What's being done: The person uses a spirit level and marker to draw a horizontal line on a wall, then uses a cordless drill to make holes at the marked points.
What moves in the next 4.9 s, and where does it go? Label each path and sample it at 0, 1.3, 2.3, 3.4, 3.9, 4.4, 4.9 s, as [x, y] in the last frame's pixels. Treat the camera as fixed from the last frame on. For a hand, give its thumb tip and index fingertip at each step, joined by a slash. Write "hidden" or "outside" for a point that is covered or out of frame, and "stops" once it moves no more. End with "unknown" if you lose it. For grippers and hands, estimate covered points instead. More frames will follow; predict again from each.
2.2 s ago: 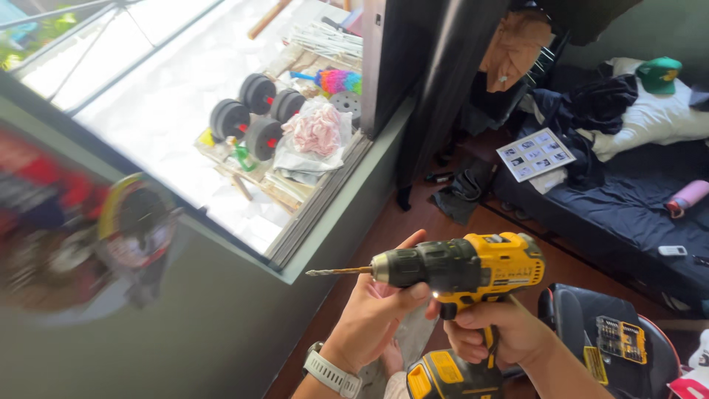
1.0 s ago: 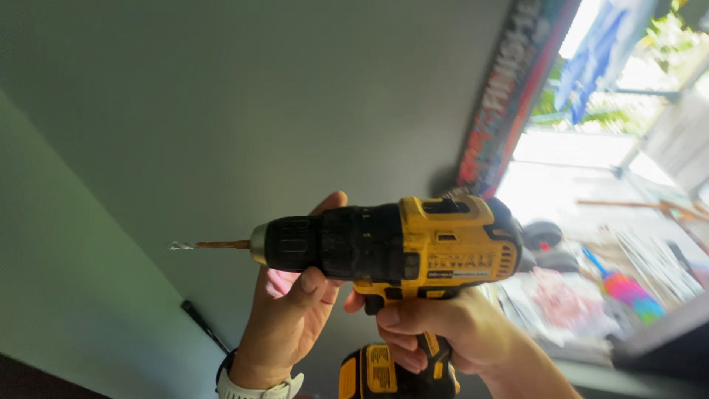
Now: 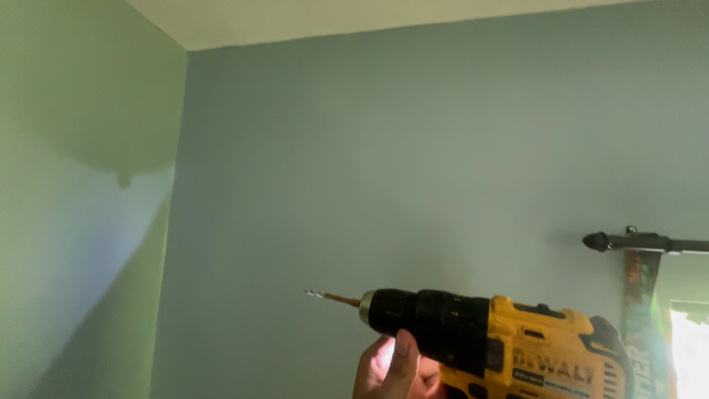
yellow and black cordless drill: [504, 349] [484, 114] [453, 37] [441, 45] [437, 43] [420, 42] [419, 46]
left hand: [410, 308]/[435, 313] [361, 101]/[446, 107] [348, 50]/[449, 112] [340, 67]/[442, 135] [337, 67]/[450, 131] [331, 65]/[442, 134] [328, 73]/[441, 136]
right hand: [434, 362]/[423, 343] [432, 162]/[434, 178] [406, 102]/[407, 107] [395, 98]/[398, 99] [394, 104]/[395, 104] [381, 101]/[392, 109] [381, 101]/[393, 108]

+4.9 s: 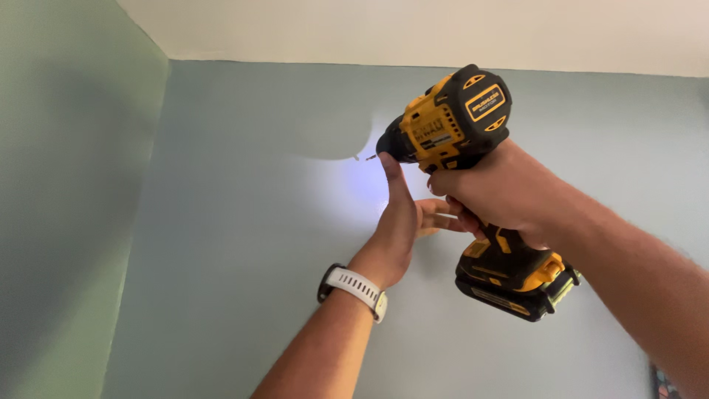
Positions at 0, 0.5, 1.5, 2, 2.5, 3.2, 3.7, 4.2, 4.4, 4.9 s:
yellow and black cordless drill: [460, 144] [458, 148] [446, 137] [434, 128] [432, 123] [428, 128] [414, 125] [391, 129] [390, 136] [383, 144]
left hand: [379, 157]/[467, 215] [385, 158]/[472, 216] [371, 160]/[467, 191] [364, 158]/[461, 175] [361, 156]/[468, 189] [362, 158]/[467, 188] [357, 154]/[468, 177] [349, 154]/[446, 181] [352, 164]/[429, 165] [347, 166]/[427, 188]
right hand: [431, 183]/[439, 189] [430, 187]/[440, 194] [415, 178]/[424, 187] [402, 176]/[417, 186] [402, 176]/[413, 176] [394, 180]/[406, 185] [399, 179]/[400, 181] [389, 182]/[396, 195] [390, 185]/[399, 198] [382, 191]/[395, 211]

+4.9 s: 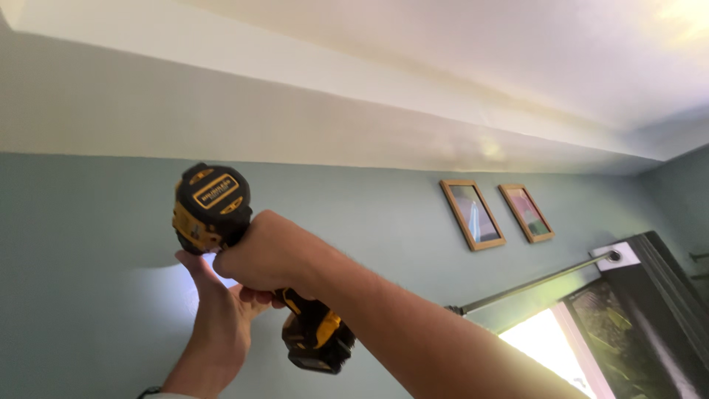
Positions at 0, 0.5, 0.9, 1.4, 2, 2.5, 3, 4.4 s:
yellow and black cordless drill: [219, 222] [228, 227] [241, 221] [239, 220] [234, 221] [235, 213] [240, 207] [237, 200]
left hand: [176, 247]/[263, 258] [177, 248]/[262, 233] [189, 247]/[306, 274] [217, 262]/[298, 282] [286, 277]/[302, 295] [288, 292]/[295, 312] [277, 297]/[287, 321] [283, 295]/[290, 326]
right hand: [228, 266]/[243, 283] [237, 270]/[245, 283] [247, 265]/[245, 273] [244, 263]/[250, 272] [239, 266]/[251, 270] [241, 262]/[255, 265] [245, 258]/[257, 260] [244, 253]/[255, 253]

